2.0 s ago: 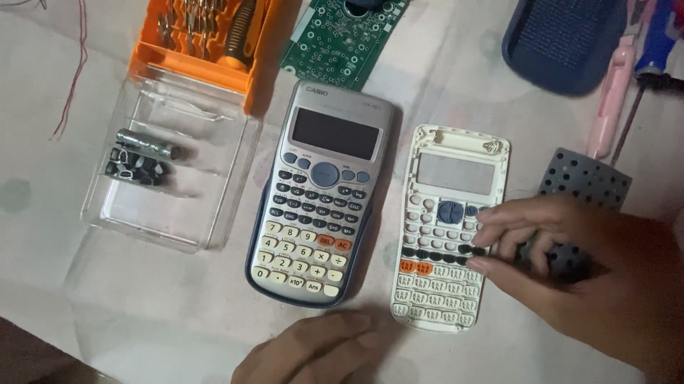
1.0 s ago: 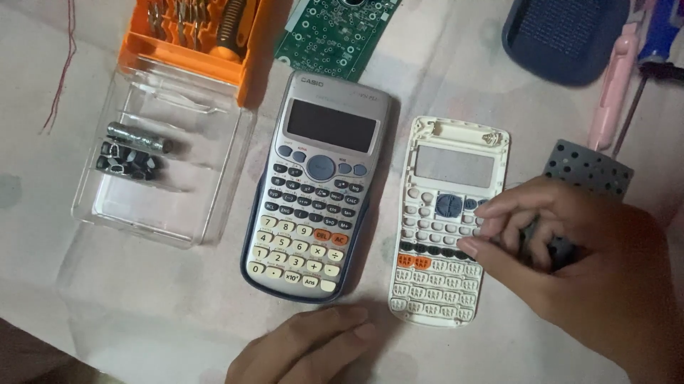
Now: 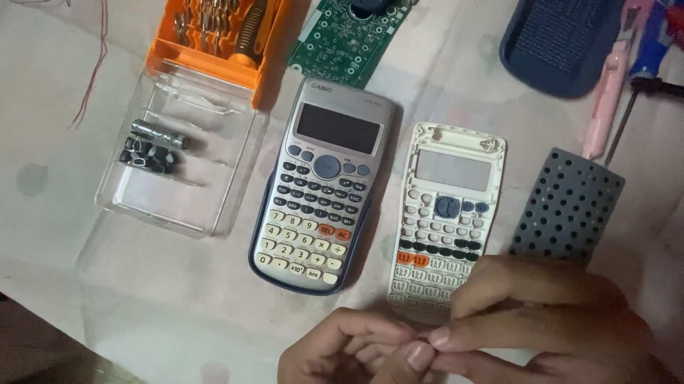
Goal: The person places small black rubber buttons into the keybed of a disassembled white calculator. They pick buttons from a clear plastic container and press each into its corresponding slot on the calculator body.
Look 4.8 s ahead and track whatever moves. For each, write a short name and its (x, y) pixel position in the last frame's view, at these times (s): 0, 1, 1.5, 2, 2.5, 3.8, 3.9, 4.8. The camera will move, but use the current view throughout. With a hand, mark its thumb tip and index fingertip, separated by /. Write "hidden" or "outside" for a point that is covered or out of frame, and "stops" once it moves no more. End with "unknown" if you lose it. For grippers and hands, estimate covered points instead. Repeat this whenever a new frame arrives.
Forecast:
small blue-gray button: hidden (479, 225) (428, 197) stops
left hand: (433, 351)/(414, 340) (423, 361)/(403, 339) (437, 382)/(411, 346) (416, 383)/(409, 349) (385, 365)/(407, 350) (187, 175)/(120, 131) (189, 167)/(119, 128) (196, 187)/(145, 129)
right hand: (422, 355)/(429, 334) (472, 233)/(477, 222) (426, 211)/(435, 184) (439, 219)/(438, 202) (434, 224)/(436, 203) (469, 214)/(463, 199) stops

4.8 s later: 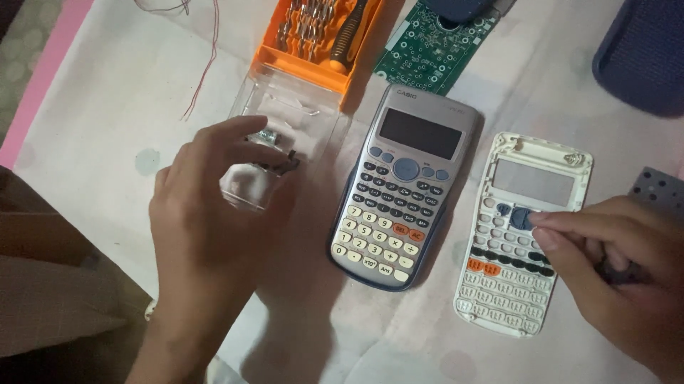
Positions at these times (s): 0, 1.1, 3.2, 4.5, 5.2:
small blue-gray button: (291, 161) (523, 365) (487, 201) stops
left hand: (292, 180)/(262, 127) (531, 351)/(489, 282) outside/(405, 380) outside/(319, 365) (246, 175)/(232, 155)
right hand: (541, 229)/(537, 217) (525, 357)/(522, 334) (483, 218)/(492, 187) (517, 178)/(538, 171) unknown

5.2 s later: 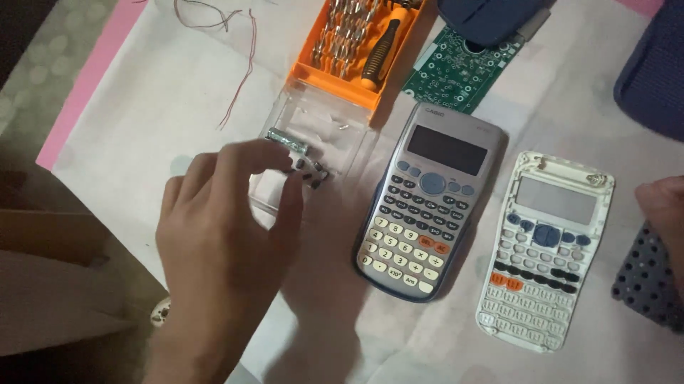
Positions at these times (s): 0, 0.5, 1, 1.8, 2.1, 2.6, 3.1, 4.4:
small black button: (292, 171) hidden hidden (558, 271) (547, 265) stops
left hand: (286, 182)/(276, 163) (303, 167)/(274, 150) (546, 365)/(471, 314) (436, 370)/(419, 365) (440, 372)/(412, 369) (429, 333)/(413, 347) outside/(421, 364) (324, 192)/(313, 171)

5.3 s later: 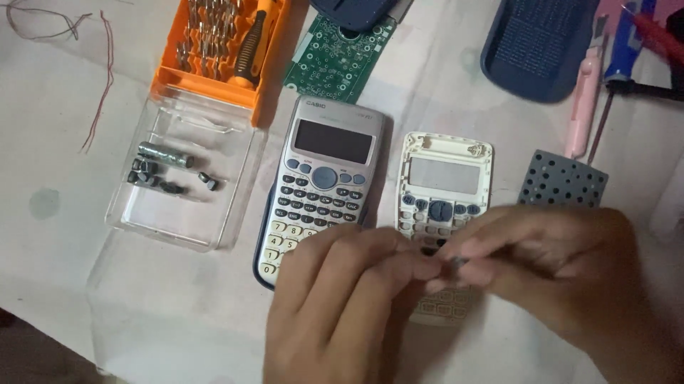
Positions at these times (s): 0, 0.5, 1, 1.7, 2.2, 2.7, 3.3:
small black button: (457, 261) (461, 211) (440, 239) (433, 238) (429, 236) (428, 236) hidden
left hand: (434, 257)/(435, 264) (382, 361)/(394, 328) (388, 324)/(378, 324) (386, 338)/(386, 323) (387, 335)/(385, 323) (386, 339)/(387, 320) (374, 349)/(390, 319)
right hand: (458, 266)/(460, 256) (468, 212)/(465, 208) (449, 247)/(441, 230) (450, 243)/(439, 229) (454, 231)/(446, 211) (435, 233)/(438, 224) (431, 235)/(434, 225)

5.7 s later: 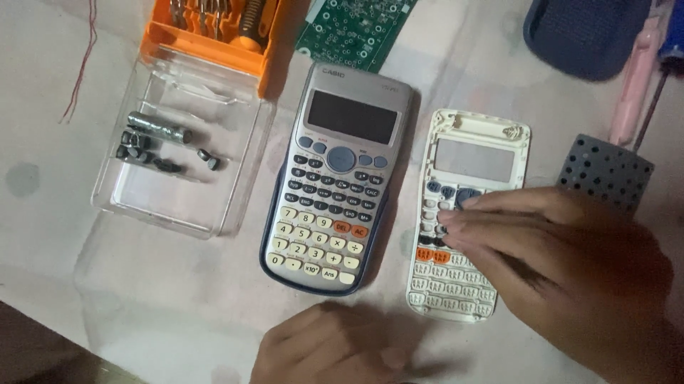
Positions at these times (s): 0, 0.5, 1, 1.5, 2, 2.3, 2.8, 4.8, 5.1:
small black button: (441, 229) (456, 238) stops
small black button: (213, 163) (213, 163) (213, 163) (213, 163) (219, 165) (219, 165) (207, 167) (487, 227) (453, 243)
small black button: (204, 155) (204, 155) (204, 155) hidden hidden hidden hidden (399, 347) (400, 348)
right hand: (458, 237)/(451, 226) (469, 227)/(468, 211) (470, 247)/(459, 228) (485, 250)/(473, 230) (490, 260)/(476, 234) (494, 266)/(479, 234) (499, 236)/(500, 218) (491, 245)/(491, 225) (467, 251)/(463, 233)

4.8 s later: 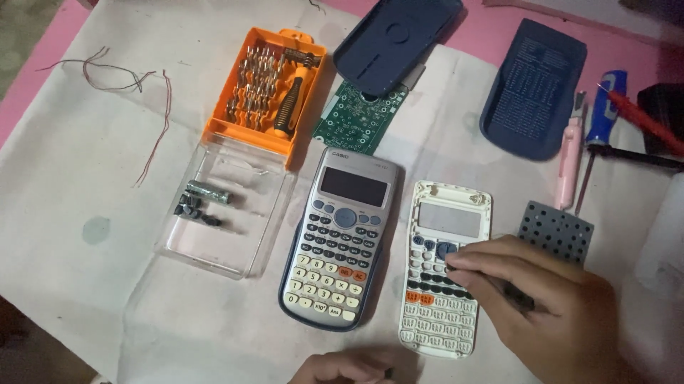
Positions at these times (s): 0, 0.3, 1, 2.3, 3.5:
small black button: (451, 267) (427, 280) (411, 272) hidden (427, 284)
left hand: outside/(383, 375) outside/(385, 377) outside/(368, 372) outside/(362, 370) unknown
right hand: (450, 279)/(449, 264) (434, 284)/(430, 270) (416, 274)/(411, 260) (420, 270)/(425, 268) (485, 380)/(462, 325)

